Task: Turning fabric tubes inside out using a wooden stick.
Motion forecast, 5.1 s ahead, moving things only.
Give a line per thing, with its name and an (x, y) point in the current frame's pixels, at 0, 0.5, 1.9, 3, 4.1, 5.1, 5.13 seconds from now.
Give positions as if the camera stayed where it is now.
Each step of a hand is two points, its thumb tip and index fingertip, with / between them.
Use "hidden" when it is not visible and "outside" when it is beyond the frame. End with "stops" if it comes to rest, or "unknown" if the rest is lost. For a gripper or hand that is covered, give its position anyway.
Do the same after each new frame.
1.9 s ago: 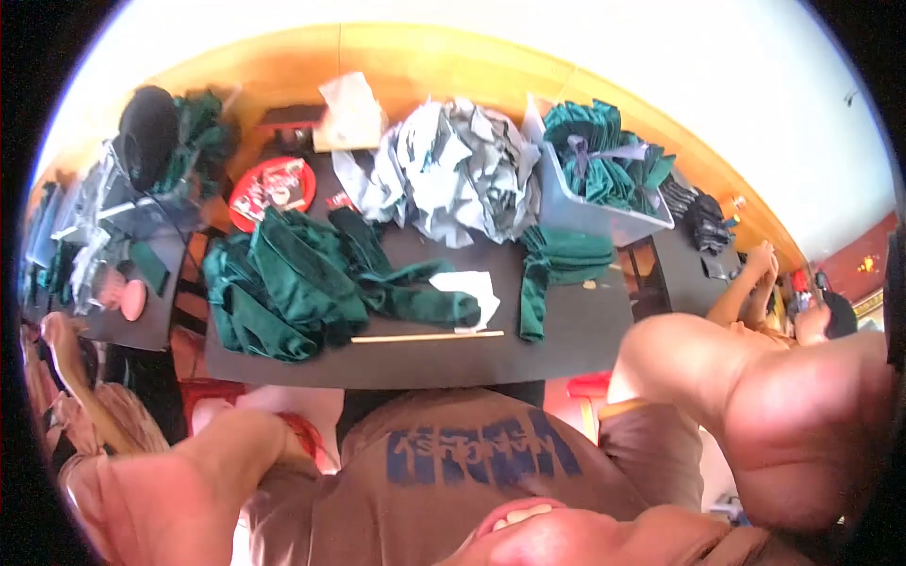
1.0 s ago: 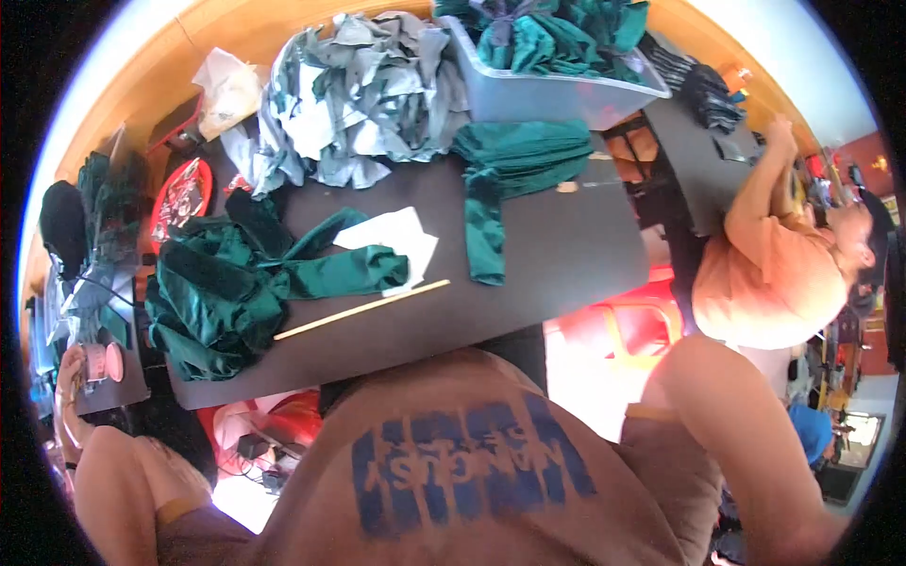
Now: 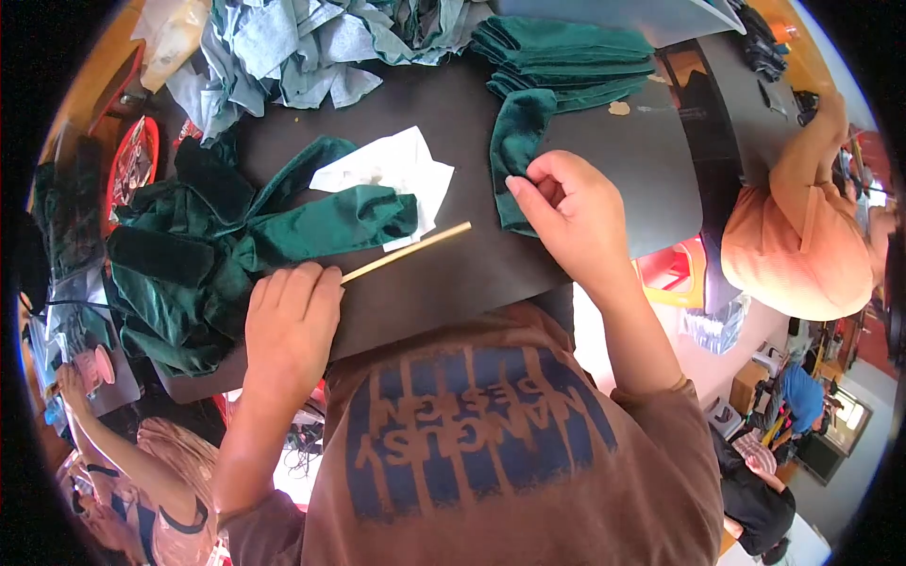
wooden stick: (382, 262) (258, 202) (298, 188) (296, 207) (295, 202) (405, 246) (405, 246)
green velvet fabric tube: (515, 158) (476, 220) (426, 212) (408, 241) (428, 227) (528, 135) (534, 132)
left hand: (332, 302)/(330, 273) (292, 281)/(314, 273) (397, 288)/(370, 239) (381, 274)/(355, 225) (373, 260)/(345, 211) (366, 318)/(379, 322) (365, 319)/(378, 322)
right hand: (516, 189)/(539, 188) (551, 251)/(557, 230) (421, 252)/(456, 266) (418, 283)/(429, 281) (409, 293)/(422, 285) (457, 189)/(472, 182) (460, 186)/(476, 179)

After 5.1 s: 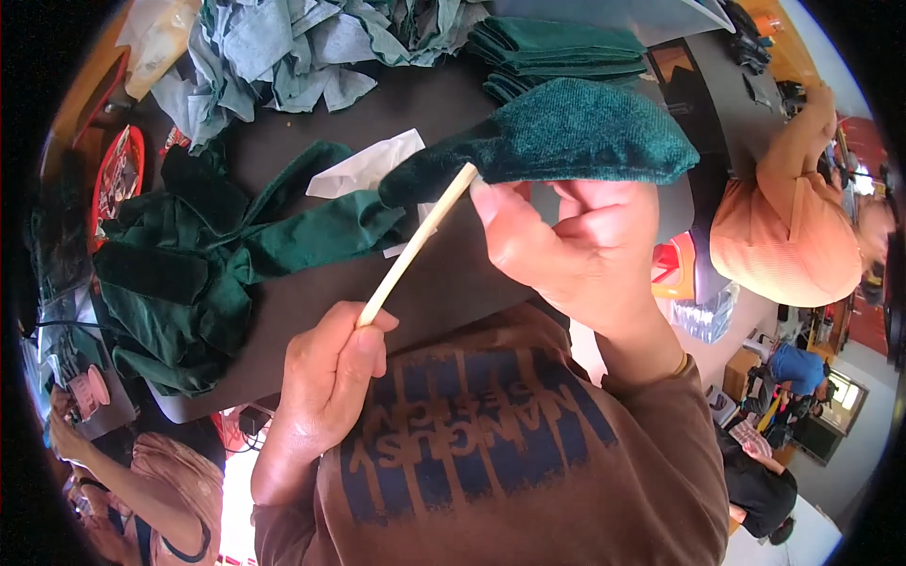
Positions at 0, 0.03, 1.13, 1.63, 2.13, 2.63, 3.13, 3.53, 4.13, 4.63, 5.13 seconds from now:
wooden stick: (411, 252) (410, 252) (428, 323) (411, 317) (409, 317) (392, 329) (389, 320) (388, 339) (393, 313) (382, 323) (388, 330)
green velvet fabric tube: (545, 139) (551, 136) (483, 240) (475, 252) (465, 245) (439, 266) (453, 260) (458, 289) (502, 242) (484, 244) (472, 265)
left hand: (374, 327)/(386, 330) (372, 328)/(384, 331) (424, 346)/(434, 350) (405, 346)/(422, 353) (410, 339)/(417, 342) (395, 344)/(406, 347) (393, 331)/(392, 318) (395, 354)/(403, 349) (386, 344)/(397, 342) (389, 340)/(393, 331) (398, 343)/(395, 334)
right hand: (475, 193)/(490, 186) (478, 191)/(494, 183) (578, 277)/(411, 135) (565, 184)/(505, 213) (500, 237)/(461, 221) (445, 284)/(431, 259) (518, 248)/(466, 220) (499, 274)/(461, 237) (546, 242)/(509, 203) (465, 275)/(475, 257) (449, 303)/(456, 272)

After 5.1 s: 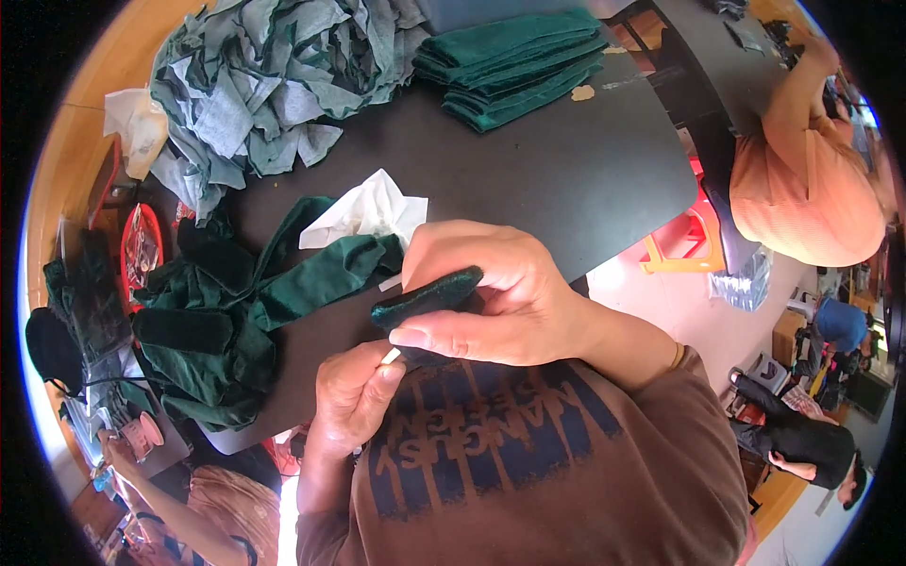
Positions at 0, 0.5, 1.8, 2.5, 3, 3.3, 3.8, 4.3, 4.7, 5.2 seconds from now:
wooden stick: (391, 357) (416, 314) (410, 343) (404, 339) (405, 350) (403, 360) (411, 354) stops
green velvet fabric tube: (428, 300) (475, 266) (440, 276) (454, 259) (441, 284) (435, 305) (442, 302) (445, 305) (447, 309) (454, 303)
left hand: (399, 368)/(399, 359) (400, 355)/(411, 353) (413, 363)/(428, 354) (402, 366)/(424, 364) (405, 368)/(428, 366) (405, 373)/(425, 372) (412, 368)/(431, 367) (418, 363)/(415, 348) (423, 361)/(418, 347) (423, 369)/(427, 352)
right hand: (413, 337)/(412, 310) (454, 311)/(440, 272) (425, 321)/(427, 303) (431, 319)/(422, 302) (468, 284)/(435, 254) (451, 307)/(449, 298) (449, 321)/(456, 312) (488, 288)/(461, 257) (480, 303)/(460, 288) (490, 286)/(470, 273)

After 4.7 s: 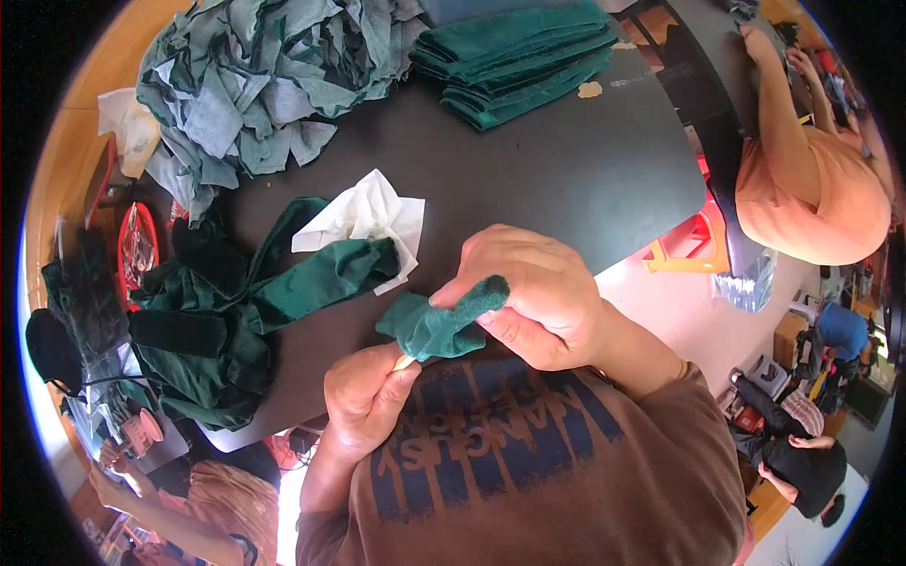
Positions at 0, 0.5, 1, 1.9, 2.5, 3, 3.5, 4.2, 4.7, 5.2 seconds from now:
wooden stick: (403, 362) (407, 361) (410, 366) (400, 362) (398, 362) (392, 361) (397, 358) (500, 240) (412, 243) (293, 280)
green velvet fabric tube: (439, 323) (447, 316) (448, 325) (421, 322) (458, 307) (430, 306) (442, 312) (520, 282) (541, 234) (541, 234)
green velvet fabric tube: (323, 279) (323, 279) (323, 279) (323, 279) (323, 279) (323, 279) (323, 279) (323, 279) (323, 279) (306, 298)
left hand: (417, 369)/(412, 354) (417, 377)/(422, 359) (421, 383)/(431, 366) (407, 366)/(403, 349) (404, 371)/(402, 354) (399, 375)/(399, 357) (408, 372)/(407, 353) (478, 336)/(473, 306) (412, 330)/(419, 318) (338, 352)/(350, 337)
right hand: (474, 316)/(453, 300) (486, 297)/(463, 284) (483, 321)/(450, 302) (453, 350)/(444, 336) (432, 344)/(422, 323) (436, 329)/(429, 312) (432, 338)/(427, 325) (549, 243)/(544, 218) (547, 191)/(576, 150) (376, 290)/(366, 275)

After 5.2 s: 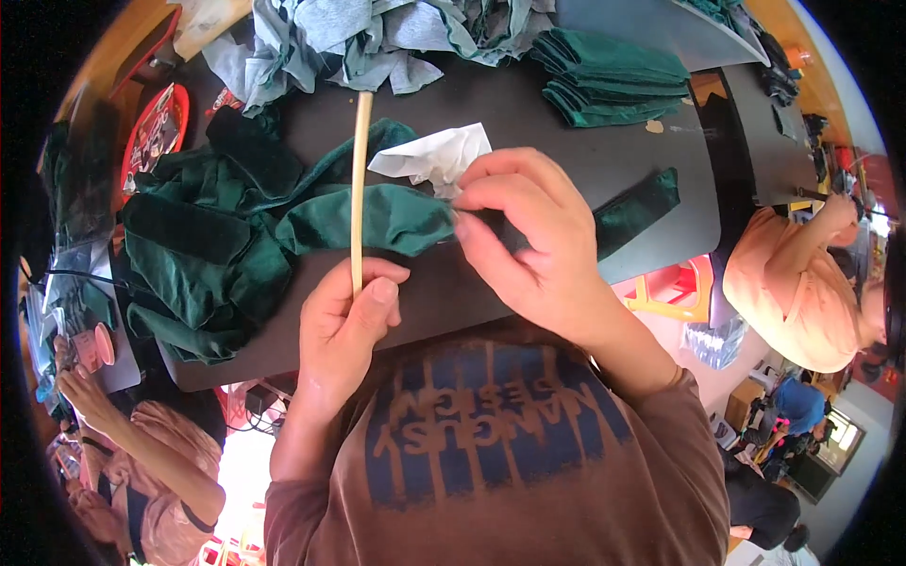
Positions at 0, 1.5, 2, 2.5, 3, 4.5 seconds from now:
wooden stick: (358, 198) (368, 171) (362, 164) (438, 158) (395, 161) (483, 260)
green velvet fabric tube: (371, 219) (444, 289) (521, 247) (490, 239) (492, 226) (598, 165)
left hand: (387, 288)/(398, 278) (393, 245)/(421, 242) (392, 262)/(423, 250) (474, 279)/(457, 266) (458, 274)/(443, 268) (445, 329)/(443, 349)
right hand: (463, 229)/(467, 206) (497, 302)/(479, 220) (548, 208)/(529, 194) (529, 230)/(514, 194) (516, 229)/(501, 197) (614, 197)/(635, 157)

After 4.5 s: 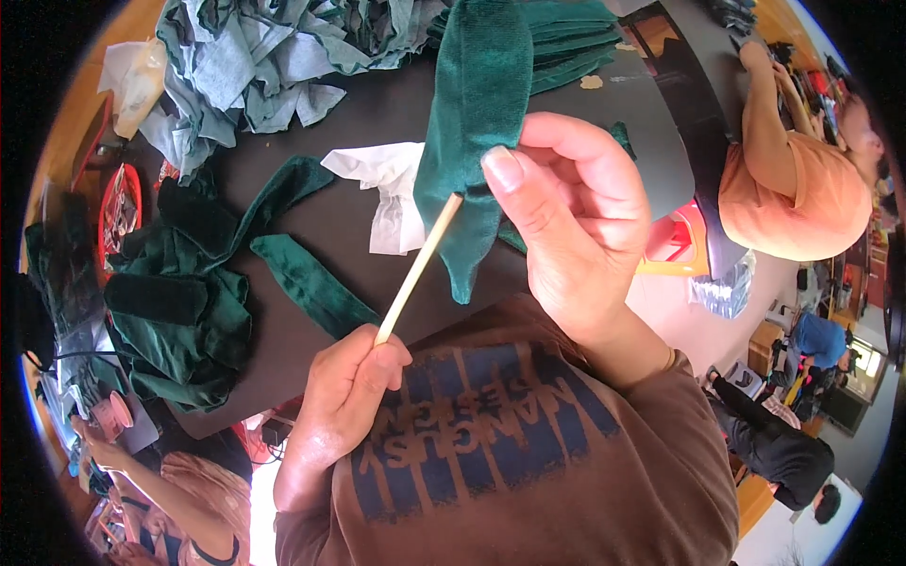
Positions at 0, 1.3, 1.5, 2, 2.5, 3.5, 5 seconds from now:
wooden stick: (418, 269) (392, 319) (386, 324) (390, 332) (399, 340) stops
green velvet fabric tube: (471, 149) (435, 223) (424, 245) (428, 245) (454, 259) (480, 248) (457, 264)
left hand: (388, 347)/(397, 364) (388, 347)/(407, 368) (391, 340)/(409, 362) (391, 351)/(417, 376) (396, 354)/(425, 382) (401, 359)/(413, 376) (411, 344)/(418, 354)
right hand: (498, 180)/(515, 125) (485, 195)/(429, 196) (440, 245)/(444, 260) (499, 234)/(446, 155) (445, 295)/(449, 279) (459, 292)/(471, 263) (421, 302)/(417, 282)

